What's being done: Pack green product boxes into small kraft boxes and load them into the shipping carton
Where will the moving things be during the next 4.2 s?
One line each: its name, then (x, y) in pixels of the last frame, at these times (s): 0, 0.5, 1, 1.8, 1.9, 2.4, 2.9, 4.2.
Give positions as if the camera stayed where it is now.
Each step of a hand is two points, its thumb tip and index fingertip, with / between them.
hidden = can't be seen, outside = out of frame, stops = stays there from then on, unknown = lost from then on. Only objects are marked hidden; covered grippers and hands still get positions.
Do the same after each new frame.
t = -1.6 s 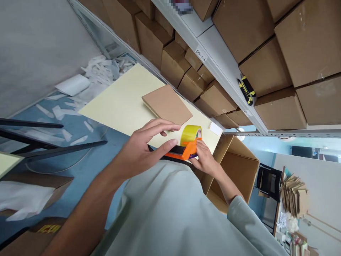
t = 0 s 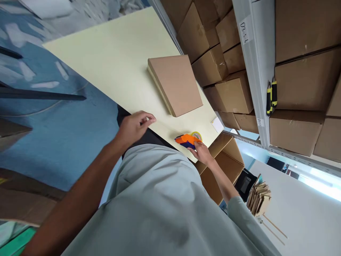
orange and blue tape dispenser with yellow tape: (189, 141) (188, 134) (185, 135) (165, 133) (165, 134) (181, 149) (187, 133) (194, 147)
small kraft box: (175, 85) (175, 85) (175, 85) (176, 87) (174, 87) (170, 88) (169, 96) (168, 101)
left hand: (157, 120)/(157, 122) (159, 104)/(162, 104) (165, 105)/(158, 96) (196, 105)/(185, 100) (195, 105)/(184, 94) (186, 107)/(180, 87) (173, 119)/(178, 99) (189, 122)/(186, 119)
right hand: (186, 148)/(190, 148) (185, 140)/(189, 138) (179, 141)/(183, 141) (154, 140)/(159, 136) (155, 141)/(158, 136) (176, 156)/(177, 154) (188, 139)/(185, 136) (191, 152)/(191, 150)

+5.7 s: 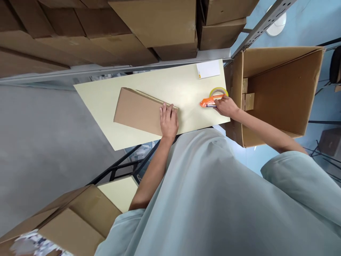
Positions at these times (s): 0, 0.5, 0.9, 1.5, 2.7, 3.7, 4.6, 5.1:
orange and blue tape dispenser with yellow tape: (214, 99) (182, 93) (148, 40) outside hidden hidden outside outside
small kraft box: (145, 112) (147, 116) (144, 120) (144, 120) (147, 112) (147, 112) (148, 111) (158, 107)
left hand: (176, 114)/(179, 110) (178, 115)/(179, 111) (160, 94)/(147, 77) (101, 17)/outside (163, 127)/(146, 126) (163, 128)/(146, 125) (170, 122)/(167, 123) (143, 115)/(142, 115)
right hand: (214, 108)/(216, 102) (181, 100)/(181, 97) (134, 57)/(144, 39) unknown

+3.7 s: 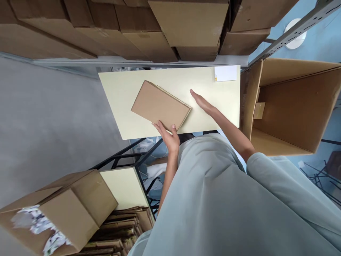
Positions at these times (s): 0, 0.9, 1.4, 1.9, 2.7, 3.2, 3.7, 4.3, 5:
small kraft box: (161, 107) (162, 106) (173, 104) (191, 102) (194, 104) (189, 108) (183, 105) (186, 103) (186, 103)
left hand: (173, 125)/(158, 120) (180, 119)/(177, 121) (156, 110)/(155, 109) (179, 117)/(175, 110) (180, 120)/(176, 109) (168, 106)/(171, 113) (172, 108)/(167, 109) (209, 76)/(211, 70) (210, 82)/(212, 73)
right hand: (187, 89)/(184, 93) (179, 103)/(182, 96) (189, 107)/(194, 97) (210, 108)/(210, 96) (214, 112)/(215, 94) (208, 100)/(207, 107) (194, 100)/(202, 104) (212, 82)/(211, 75) (216, 78)/(213, 78)

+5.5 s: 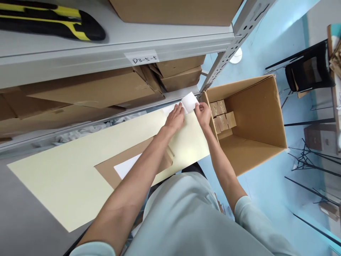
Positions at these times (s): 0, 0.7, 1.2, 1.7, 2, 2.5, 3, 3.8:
white adhesive label: (189, 102) (205, 115) (172, 158) outside outside outside (116, 253) (106, 255)
left hand: (182, 119)/(184, 107) (184, 120)/(185, 105) (154, 166)/(164, 155) outside/(88, 223) outside/(95, 230) outside/(109, 234) outside/(79, 226) (127, 255)/(133, 242)
right hand: (196, 102)/(196, 106) (211, 119)/(207, 122) (179, 157)/(181, 156) (114, 240)/(113, 230) (123, 235)/(118, 229) (136, 226)/(129, 219) (126, 226)/(151, 206) (120, 223)/(155, 199)

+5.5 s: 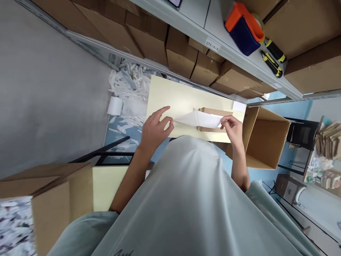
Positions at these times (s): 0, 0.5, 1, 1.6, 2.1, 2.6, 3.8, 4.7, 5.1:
white adhesive label: (209, 120) (209, 116) (218, 115) (213, 113) (221, 120) (223, 121) (218, 124) (214, 121) (214, 120)
right hand: (222, 120)/(221, 122) (216, 120)/(215, 123) (224, 120)/(222, 123) (214, 130)/(211, 130) (229, 122)/(226, 123) (231, 122)/(231, 123) (221, 121)/(223, 121) (216, 117)/(217, 118) (216, 115)/(216, 116)

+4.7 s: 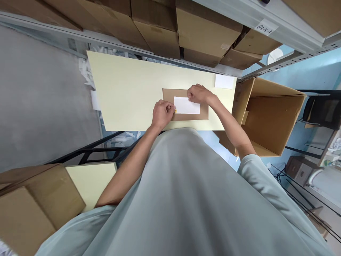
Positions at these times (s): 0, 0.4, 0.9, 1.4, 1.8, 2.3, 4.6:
small kraft box: (185, 105) (185, 105) (185, 105) (185, 105) (185, 105) (185, 105) (205, 136)
left hand: (173, 108)/(174, 110) (173, 107)/(174, 108) (173, 107)/(173, 107) (176, 106)/(175, 100) (180, 109)/(178, 97) (186, 115)/(186, 101) unknown
right hand: (189, 100)/(191, 101) (189, 98)/(190, 100) (188, 97)/(189, 99) (182, 104)/(184, 95) (192, 109)/(195, 99) (192, 108)/(196, 98) (221, 145)/(220, 139)

